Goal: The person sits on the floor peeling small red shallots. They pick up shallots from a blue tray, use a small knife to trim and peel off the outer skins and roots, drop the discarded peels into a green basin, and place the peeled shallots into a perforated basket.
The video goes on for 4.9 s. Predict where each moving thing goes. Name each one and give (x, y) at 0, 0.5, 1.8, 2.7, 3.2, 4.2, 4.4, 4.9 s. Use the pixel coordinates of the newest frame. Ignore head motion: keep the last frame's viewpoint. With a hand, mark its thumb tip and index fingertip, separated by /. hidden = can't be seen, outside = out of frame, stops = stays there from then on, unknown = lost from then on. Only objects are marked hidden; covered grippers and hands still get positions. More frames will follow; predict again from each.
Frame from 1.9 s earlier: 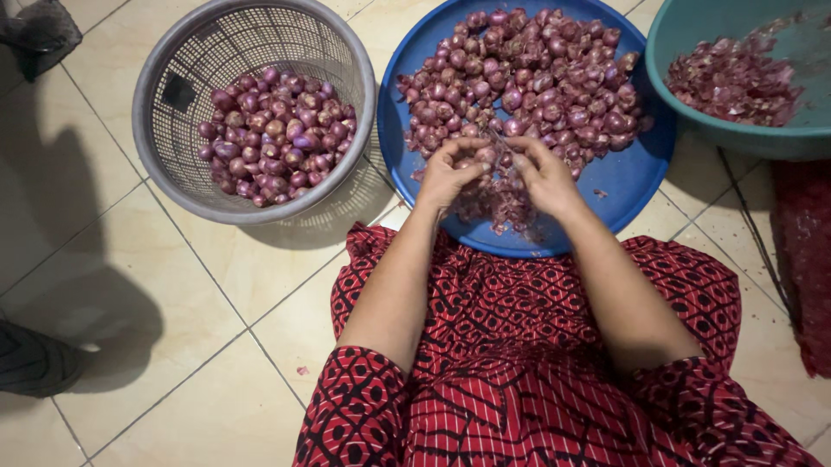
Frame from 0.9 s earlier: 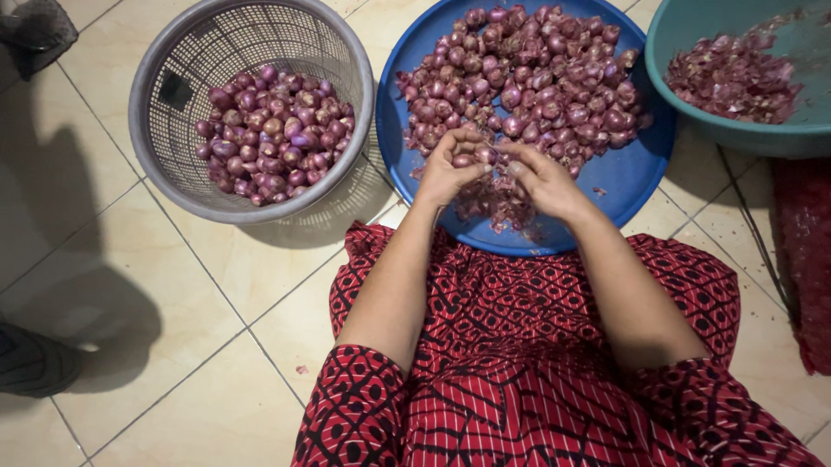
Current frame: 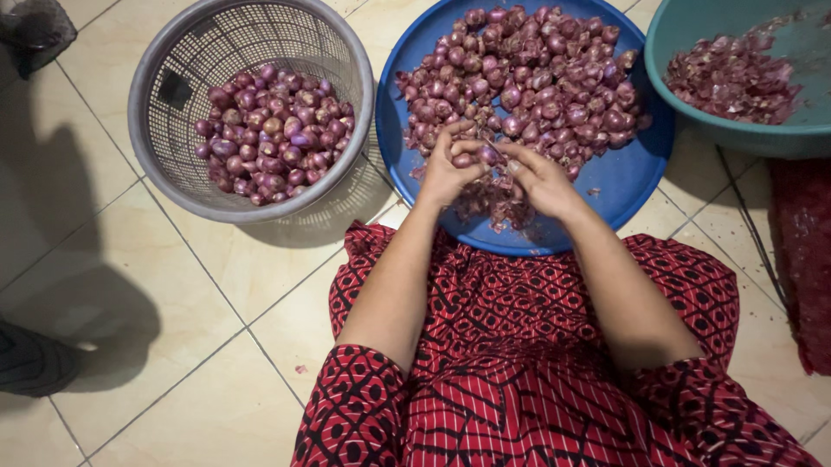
small knife with green handle: (508, 160) (525, 150) (523, 156) (549, 182) (512, 223) (525, 175) (520, 166) (517, 162)
small red shallot: (488, 154) (494, 161) (496, 170) hidden hidden hidden hidden hidden
left hand: (485, 169)/(469, 125) (489, 172)/(486, 150) (489, 176)/(493, 159) (504, 242)/(501, 238) (497, 259)/(493, 258) (483, 235)/(473, 226) (474, 233)/(463, 226) (479, 214)/(456, 209)
right hand: (510, 167)/(500, 149) (506, 155)/(510, 151) (503, 161)/(504, 161) (533, 189)/(545, 168) (502, 240)/(504, 216) (512, 180)/(514, 164) (505, 172)/(504, 161) (504, 169)/(507, 154)

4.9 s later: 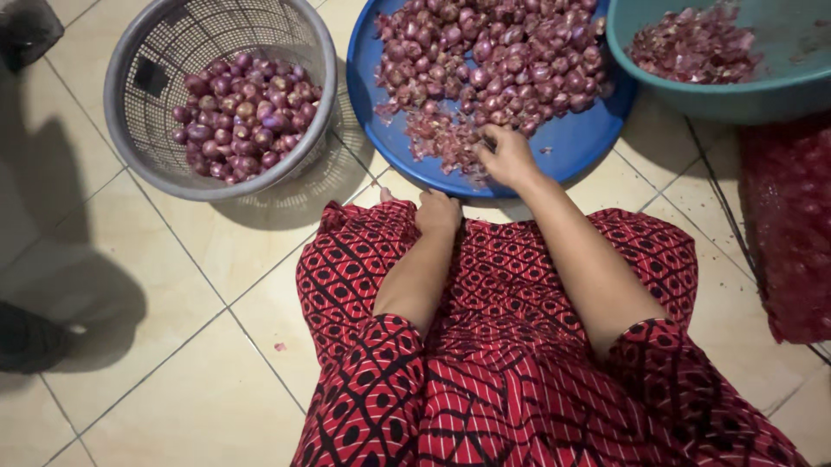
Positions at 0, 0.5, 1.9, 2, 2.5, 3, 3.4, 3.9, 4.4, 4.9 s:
small knife with green handle: (487, 140) (500, 143) (506, 158) (510, 154) (511, 164) (507, 142) (481, 170) (492, 169) (484, 167) (491, 170)
left hand: (456, 195)/(434, 192) (456, 181)/(441, 187) (452, 149)/(452, 151) (457, 163)/(454, 151) (466, 199)/(464, 183) (483, 170)/(478, 153) (472, 172)/(461, 159) (480, 176)/(475, 163) (475, 168)/(470, 160) (479, 169)/(481, 161)
right hand: (474, 147)/(477, 132) (488, 148)/(488, 141) (491, 159)/(491, 150) (490, 157)/(491, 144) (493, 170)/(500, 155) (484, 148)/(486, 146) (481, 173)/(480, 152) (488, 157)/(488, 151) (487, 173)/(488, 161) (476, 176)/(487, 167)

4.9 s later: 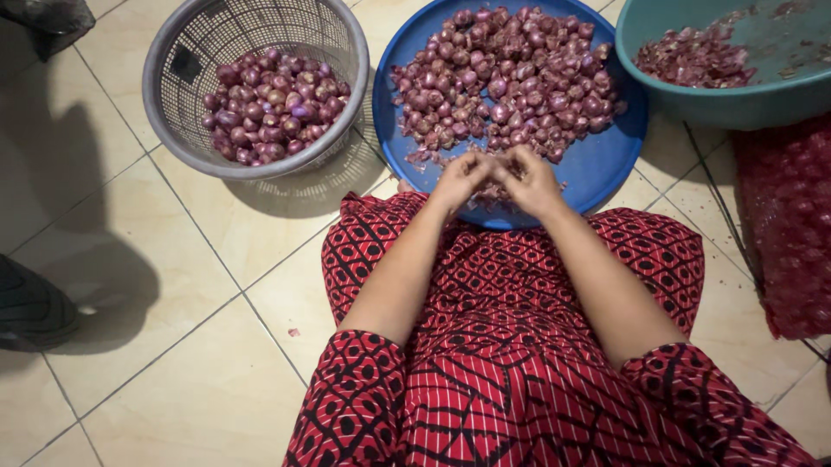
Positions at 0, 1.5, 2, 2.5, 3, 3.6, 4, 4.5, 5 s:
small knife with green handle: (508, 165) (502, 161) (523, 170) (508, 162) (514, 164) (500, 164) (506, 161) (548, 121) (518, 132)
left hand: (495, 165)/(496, 159) (488, 162)/(481, 146) (489, 165)/(484, 144) (489, 166)/(480, 143) (489, 162)/(487, 152) (495, 170)/(485, 161) (495, 165)/(491, 156) (487, 146)/(486, 142) (480, 136)/(477, 140)
right hand: (493, 170)/(503, 163) (500, 168)/(493, 151) (519, 160)/(512, 145) (509, 169)/(500, 149) (515, 166)/(507, 145) (506, 175)/(502, 156) (507, 170)/(505, 157) (540, 117)/(539, 121) (509, 139)/(519, 127)

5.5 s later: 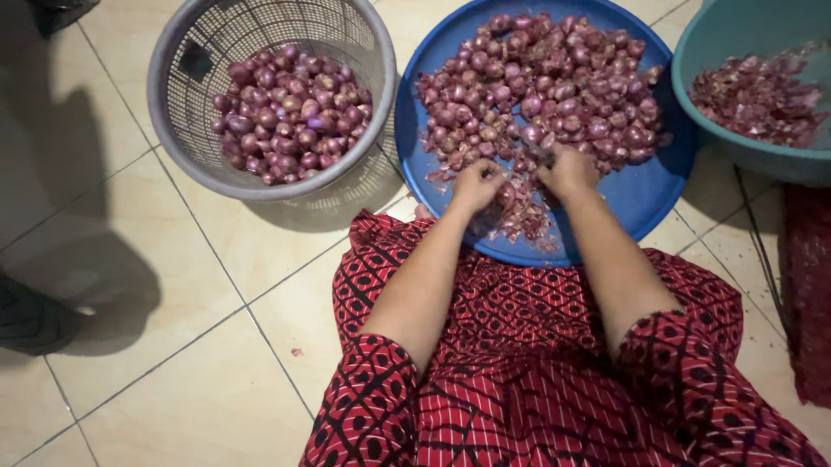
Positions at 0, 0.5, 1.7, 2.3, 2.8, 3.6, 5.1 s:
small knife with green handle: (540, 154) (531, 176) (551, 154) (525, 166) (542, 170) (541, 173) (561, 166)
left hand: (511, 174)/(501, 170) (511, 175)/(503, 170) (523, 177)/(522, 160) (521, 175)/(511, 164) (522, 172)/(524, 165) stops
right hand: (534, 167)/(546, 148) (528, 191)/(539, 171) (539, 157)/(539, 152) (535, 181)/(534, 166) (539, 187)/(544, 169) (545, 185)/(539, 168) (546, 169)/(553, 162)

